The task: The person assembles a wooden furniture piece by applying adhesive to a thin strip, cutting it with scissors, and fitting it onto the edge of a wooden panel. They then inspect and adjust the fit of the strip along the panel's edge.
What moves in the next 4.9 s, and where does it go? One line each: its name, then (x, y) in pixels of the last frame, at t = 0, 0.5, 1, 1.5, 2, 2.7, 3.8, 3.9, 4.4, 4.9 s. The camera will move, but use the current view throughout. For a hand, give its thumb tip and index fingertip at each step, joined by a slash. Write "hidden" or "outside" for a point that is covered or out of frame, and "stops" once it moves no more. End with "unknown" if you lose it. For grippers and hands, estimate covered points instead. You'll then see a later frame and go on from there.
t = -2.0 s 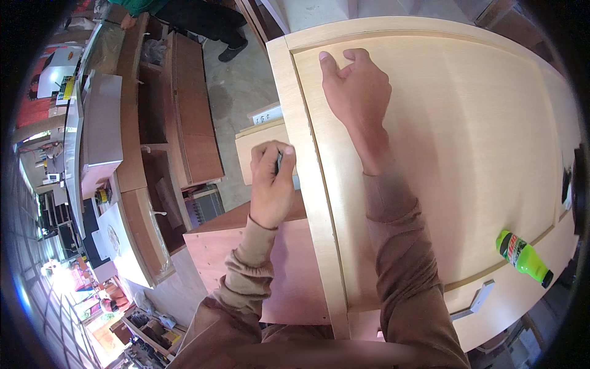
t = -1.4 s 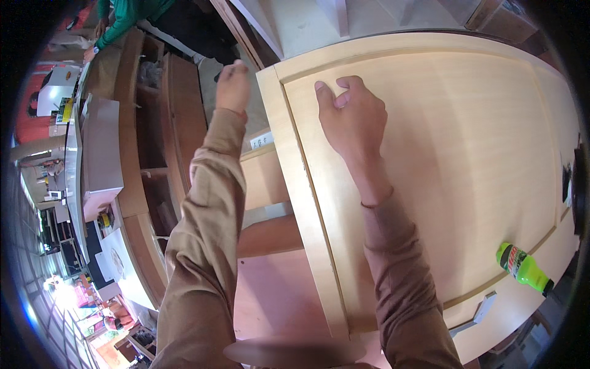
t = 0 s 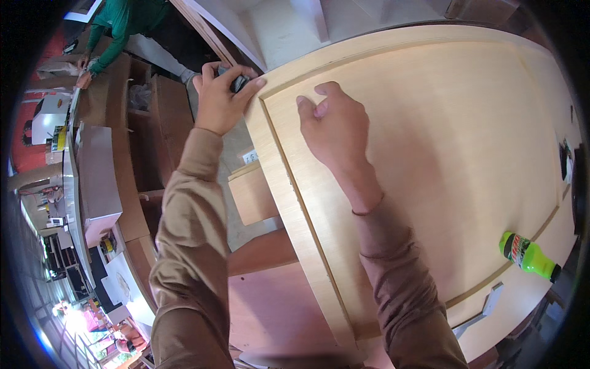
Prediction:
dark folded sandpaper piece: (232, 79) (253, 68) (233, 87) (240, 82) (255, 69) (267, 65) (259, 71) (262, 70) (247, 71) (249, 73)
left hand: (256, 83)/(246, 75) (277, 85)/(269, 67) (256, 98)/(254, 79) (264, 91)/(253, 77) (287, 83)/(256, 72) (292, 77)/(268, 68) (285, 80)/(268, 74) (282, 79)/(267, 76) (274, 91)/(274, 80) (265, 87)/(268, 75)

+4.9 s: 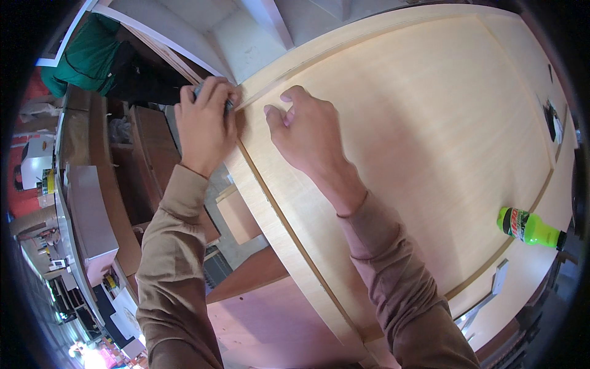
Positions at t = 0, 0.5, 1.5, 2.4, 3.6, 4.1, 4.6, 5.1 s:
dark folded sandpaper piece: (212, 96) (206, 115) (225, 97) outside outside outside outside hidden
left hand: (230, 107)/(231, 94) (222, 118)/(221, 109) (239, 95)/(237, 80) (165, 367)/(161, 362) outside outside/(284, 368) outside outside
right hand: (274, 110)/(287, 105) (272, 111)/(286, 105) (273, 110)/(288, 101) (279, 94)/(274, 87) (334, 341)/(341, 325) (391, 365)/(382, 364) (383, 345)/(380, 347) (360, 295)/(378, 289)

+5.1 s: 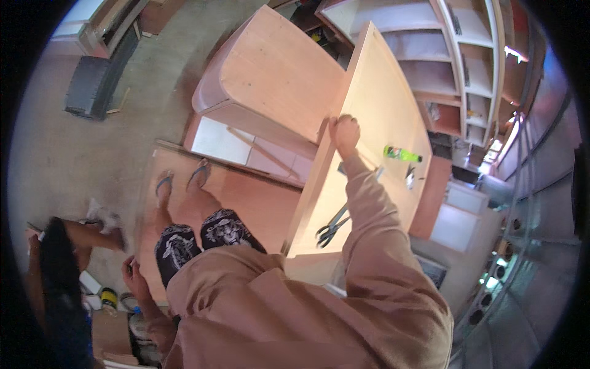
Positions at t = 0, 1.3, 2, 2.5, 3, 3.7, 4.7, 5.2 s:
dark folded sandpaper piece: hidden hidden hidden hidden hidden (304, 288) (355, 252) (388, 249)
left hand: (134, 260)/(133, 256) (151, 291)/(149, 289) (124, 266)/(122, 265) (109, 207)/(108, 205) (130, 224)/(128, 225) (304, 296)/(301, 287) (355, 255)/(355, 252) (390, 248)/(392, 243)
right hand: (334, 117)/(343, 122) (355, 64)/(371, 57) (341, 56)/(347, 51) (283, 208)/(292, 188) (245, 295)/(247, 287) (240, 310)/(240, 308) (300, 307)/(292, 304) (351, 299)/(350, 298)

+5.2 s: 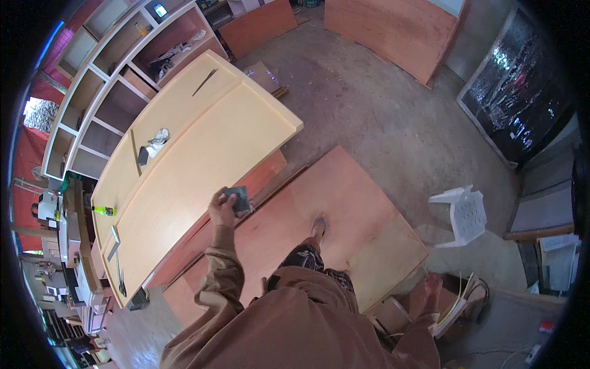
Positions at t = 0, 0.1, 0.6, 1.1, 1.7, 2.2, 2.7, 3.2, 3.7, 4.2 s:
dark folded sandpaper piece: (236, 198) (231, 179) (234, 134) stops
left hand: (234, 195)/(226, 186) (227, 177)/(222, 168) (229, 128)/(227, 132) (291, 67)/(303, 63) (346, 55)/(335, 53) (354, 159)/(335, 139) (458, 285)/(436, 330) (390, 290)/(387, 296) (369, 337)/(364, 337) (410, 346)/(404, 345)
right hand: (435, 271)/(432, 269) (436, 247)/(434, 246) (416, 191)/(416, 193) (312, 66)/(303, 63) (322, 48)/(318, 65) (342, 72)/(320, 95) (329, 236)/(348, 238) (279, 348)/(283, 348) (372, 307)/(370, 307) (347, 272)/(344, 264)

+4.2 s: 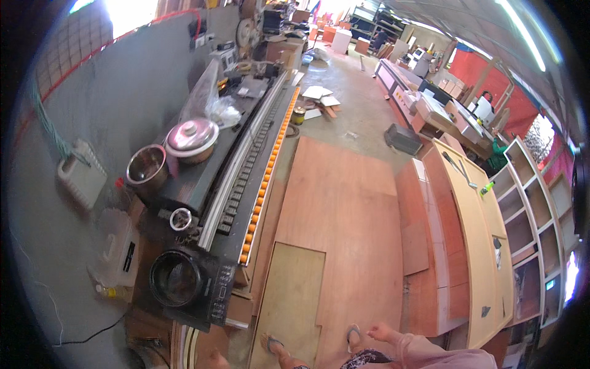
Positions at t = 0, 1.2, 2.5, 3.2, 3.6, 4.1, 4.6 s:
cream edge banding strip: hidden hidden outside (475, 308) (488, 260) (500, 252) (506, 248)
cream edge banding strip: hidden hidden outside (535, 241) (550, 247) (467, 251) (468, 232)
left hand: (240, 322)/(241, 315) (221, 319)/(221, 318) outside (474, 283)/(471, 283) (484, 238)/(483, 241) (499, 239)/(497, 242) (517, 238)/(514, 240)
right hand: (364, 333)/(368, 334) (374, 355)/(378, 354) outside (552, 256)/(546, 255) (567, 222)/(565, 213) (483, 262)/(482, 265) (506, 281)/(501, 281)

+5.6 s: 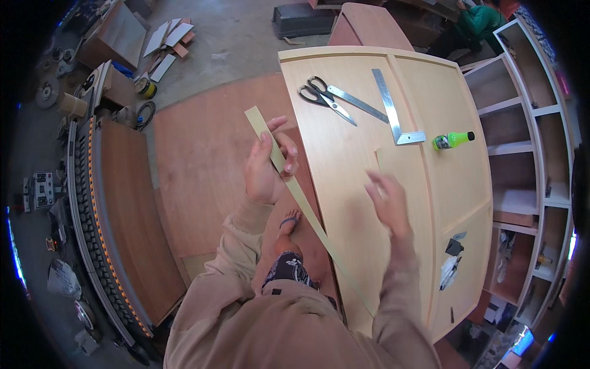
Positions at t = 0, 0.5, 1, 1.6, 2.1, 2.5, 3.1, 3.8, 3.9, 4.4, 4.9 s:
cream edge banding strip: (309, 214) (278, 227) (305, 264) outside outside outside outside outside outside outside outside
black-handled scissors: (325, 100) (326, 102) (376, 144) (384, 356) outside outside outside outside outside outside outside
left hand: (260, 130)/(282, 119) (219, 165)/(239, 166) (297, 151)/(300, 142) outside unknown
right hand: (369, 188)/(371, 174) (337, 127)/(344, 124) (397, 154)/(399, 148) (416, 322)/(400, 318) outside/(294, 365) outside outside outside outside outside outside

